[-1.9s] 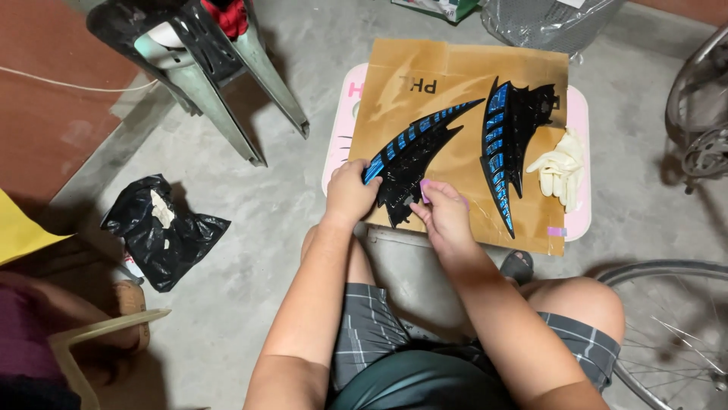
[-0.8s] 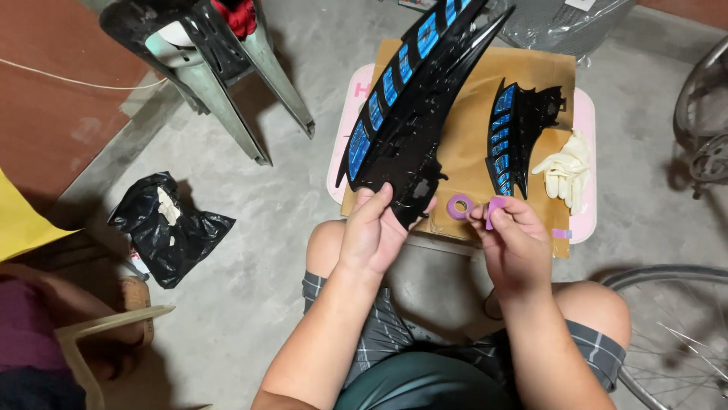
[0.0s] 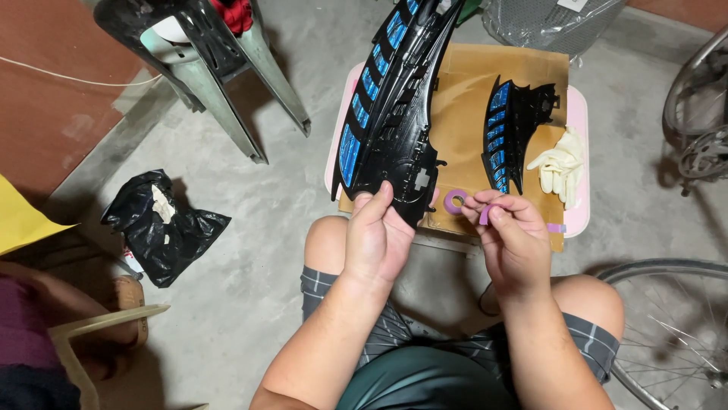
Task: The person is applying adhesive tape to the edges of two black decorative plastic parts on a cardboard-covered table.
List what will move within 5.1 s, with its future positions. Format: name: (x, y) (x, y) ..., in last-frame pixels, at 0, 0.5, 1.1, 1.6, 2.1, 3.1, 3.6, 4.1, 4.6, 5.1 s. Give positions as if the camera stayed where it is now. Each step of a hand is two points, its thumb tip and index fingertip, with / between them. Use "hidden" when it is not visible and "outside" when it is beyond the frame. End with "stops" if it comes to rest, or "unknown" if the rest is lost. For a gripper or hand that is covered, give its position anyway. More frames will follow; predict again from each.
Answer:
black wing-shaped plastic part with blue stripes: (395, 108) (414, 110) (469, 123) (473, 137) (471, 142) (514, 177) (507, 179) (501, 173) (500, 173) (495, 184)
strip of purple tape: (486, 214) (492, 213) (497, 214) (493, 215) (496, 216) (611, 214) (604, 210) (593, 203) (577, 200) (559, 207)
left hand: (391, 180)/(381, 201) (401, 187)/(399, 185) (422, 207)/(419, 181) (431, 213)/(430, 186) (433, 212)/(434, 186) (418, 235)/(416, 211) (425, 238)/(427, 216) (428, 237)/(430, 211) stops
right hand: (495, 210)/(497, 204) (499, 213)/(503, 204) (499, 219)/(514, 200) (505, 218)/(514, 210) (507, 219)/(515, 212) (598, 214)/(601, 218) (591, 211)/(602, 211) (583, 204)/(589, 207) (576, 202)/(581, 202) (564, 196)/(575, 195)

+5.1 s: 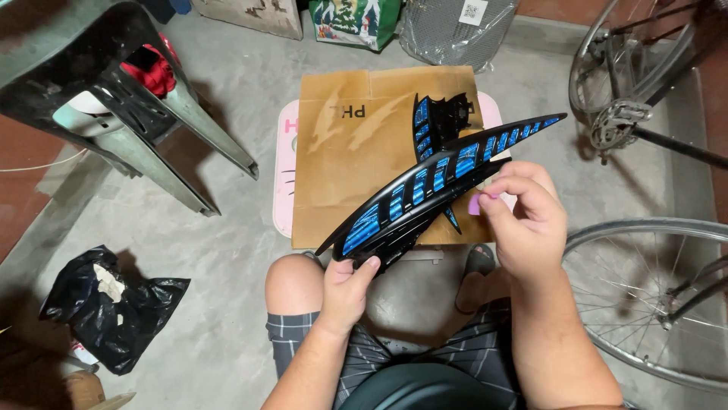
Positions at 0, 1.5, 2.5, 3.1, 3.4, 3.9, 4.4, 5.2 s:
black wing-shaped plastic part with blue stripes: (423, 194) (424, 206) (424, 207) (426, 207) (425, 207) (415, 211) (416, 205) (428, 198)
strip of purple tape: (477, 204) (457, 192) (453, 192) (454, 193) (450, 190) (436, 174) (438, 179) (456, 199)
left hand: (376, 256)/(374, 231) (382, 262)/(385, 246) (384, 263)/(387, 247) (385, 263)/(388, 246) (384, 264)/(384, 240) (371, 263)/(366, 258) (380, 265)/(378, 246) (378, 265)/(378, 247)
right hand: (479, 193)/(486, 191) (465, 180)/(467, 182) (462, 178)/(463, 182) (460, 181)/(466, 173) (460, 178)/(462, 174) (470, 160)/(458, 153) (466, 171)/(465, 160) (470, 183)/(470, 186)

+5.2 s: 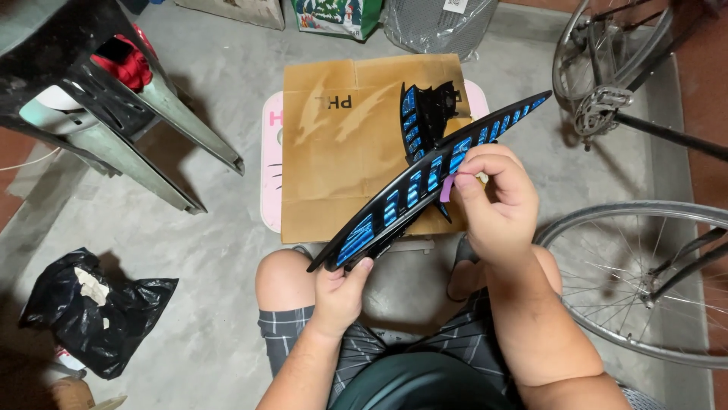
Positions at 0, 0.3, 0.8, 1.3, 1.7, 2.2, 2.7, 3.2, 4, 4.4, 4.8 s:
black wing-shaped plastic part with blue stripes: (419, 188) (422, 185) (423, 189) (421, 190) (423, 190) (428, 193) (429, 192) (428, 190) (412, 191) (408, 198) (408, 201)
strip of purple tape: (447, 187) (451, 177) (441, 177) (439, 174) (442, 173) (451, 174) (448, 176) (444, 178) (421, 173) (429, 179) (433, 183)
left hand: (370, 257)/(369, 239) (371, 259)/(373, 247) (374, 257)/(373, 253) (374, 258)/(371, 250) (374, 260)/(370, 248) (380, 263)/(381, 255) (380, 269)/(385, 259) (379, 266)/(387, 249) (372, 265)/(366, 243) stops
right hand: (460, 171)/(461, 174) (453, 169)/(457, 169) (443, 169)/(451, 168) (443, 165)/(449, 166) (444, 168)/(448, 169) (450, 172)/(456, 174) (449, 174)/(463, 179) (446, 177)/(461, 177) (452, 181)/(470, 173) (450, 175)/(452, 176) (450, 170)/(455, 187)

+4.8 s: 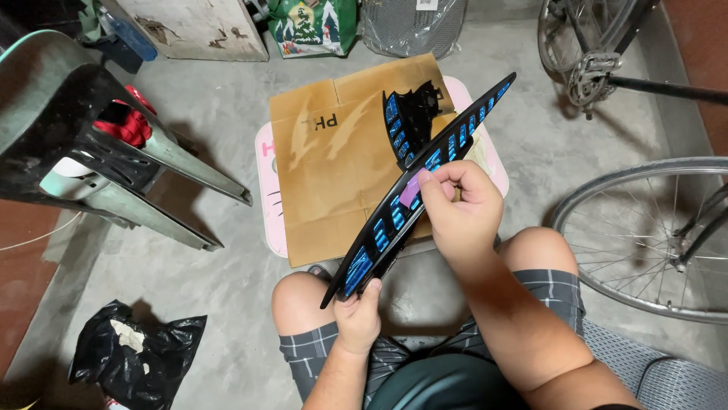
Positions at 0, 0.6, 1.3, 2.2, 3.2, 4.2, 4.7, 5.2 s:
black wing-shaped plastic part with blue stripes: (400, 207) (399, 208) (400, 199) (396, 227) (377, 224) stops
strip of purple tape: (412, 189) (409, 189) (404, 178) (380, 239) (371, 253) stops
left hand: (376, 281)/(365, 259) (374, 281)/(364, 260) (372, 276)/(364, 255) (384, 282)/(376, 243) (383, 264)/(379, 251) stops
right hand: (426, 174)/(433, 190) (420, 177)/(428, 188) (427, 179)/(449, 166) (401, 236)/(391, 207) (374, 236)/(373, 236) (375, 239)/(381, 240) stops

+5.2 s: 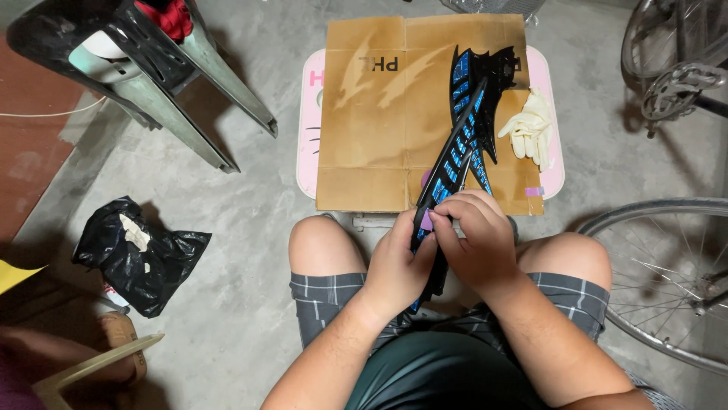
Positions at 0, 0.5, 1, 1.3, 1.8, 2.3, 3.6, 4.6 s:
black wing-shaped plastic part with blue stripes: (440, 191) (440, 194) (441, 194) (446, 194) (446, 195) (446, 196) (443, 202) (434, 210)
left hand: (435, 231)/(434, 214) (439, 231)/(437, 216) (442, 234)/(440, 218) (444, 234)/(440, 221) (435, 227)/(440, 221) (440, 231)/(440, 221) (431, 231)/(435, 216) (418, 226)/(425, 231)
right hand: (434, 209)/(439, 210) (434, 207)/(444, 206) (434, 209)/(447, 205) (445, 203)/(448, 206) (450, 205)/(448, 208) (452, 205)/(449, 206) (449, 206)/(447, 199) (436, 227)/(430, 230)

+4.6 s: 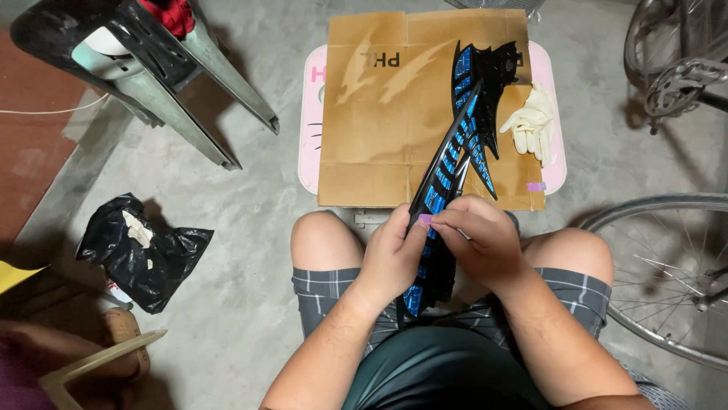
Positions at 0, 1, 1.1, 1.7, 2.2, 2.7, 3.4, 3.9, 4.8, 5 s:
black wing-shaped plastic part with blue stripes: (436, 203) (434, 202) (433, 202) (424, 214) (430, 223) (430, 224) (426, 212) (428, 209) (409, 178) (405, 173)
strip of purple tape: (425, 220) hidden hidden (414, 234) (414, 228) (414, 221) (410, 210) (418, 210) (411, 201) (411, 202)
left hand: (420, 219)/(427, 225) (421, 220)/(432, 224) (418, 221)/(431, 226) (406, 221)/(420, 228) (416, 220)/(425, 226) (427, 216)/(428, 219) (415, 209)/(417, 213) (408, 220)/(421, 206) (419, 221)/(413, 190) (418, 220)/(409, 189)
right hand: (438, 221)/(432, 223) (435, 209)/(432, 212) (433, 212)/(431, 215) (425, 221)/(423, 226) (444, 217)/(440, 218) (444, 216)/(442, 209) (454, 207)/(474, 169) (448, 208)/(464, 158) (432, 206)/(442, 177) (433, 207)/(449, 166)

